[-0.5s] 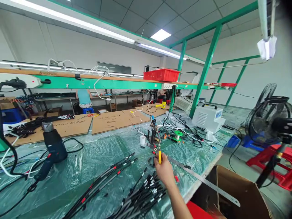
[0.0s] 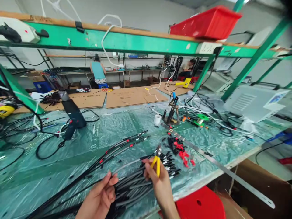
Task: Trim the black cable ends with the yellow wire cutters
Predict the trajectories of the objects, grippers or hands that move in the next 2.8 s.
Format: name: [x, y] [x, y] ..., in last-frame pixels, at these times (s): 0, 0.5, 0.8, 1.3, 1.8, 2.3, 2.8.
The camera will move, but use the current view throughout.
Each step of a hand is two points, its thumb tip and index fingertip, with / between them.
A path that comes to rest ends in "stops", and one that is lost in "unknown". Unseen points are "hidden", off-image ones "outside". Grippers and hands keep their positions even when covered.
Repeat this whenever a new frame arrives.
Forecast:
yellow wire cutters: [157, 162] [118, 159] [74, 170] [26, 195] [8, 211] [25, 198] [32, 196]
black cable with grey sleeve: [125, 165] [93, 185] [47, 208] outside outside outside outside
left hand: [114, 177]/[112, 174] [80, 212]/[79, 196] outside outside outside outside outside
right hand: [148, 162]/[149, 163] [102, 165]/[109, 161] [47, 181]/[66, 172] outside/[19, 194] outside outside/[9, 201] outside/[20, 199]

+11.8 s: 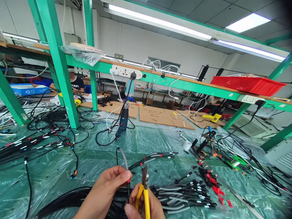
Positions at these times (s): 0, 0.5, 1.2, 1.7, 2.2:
black cable with grey sleeve and red band: [125, 163] [122, 162] [119, 164] stops

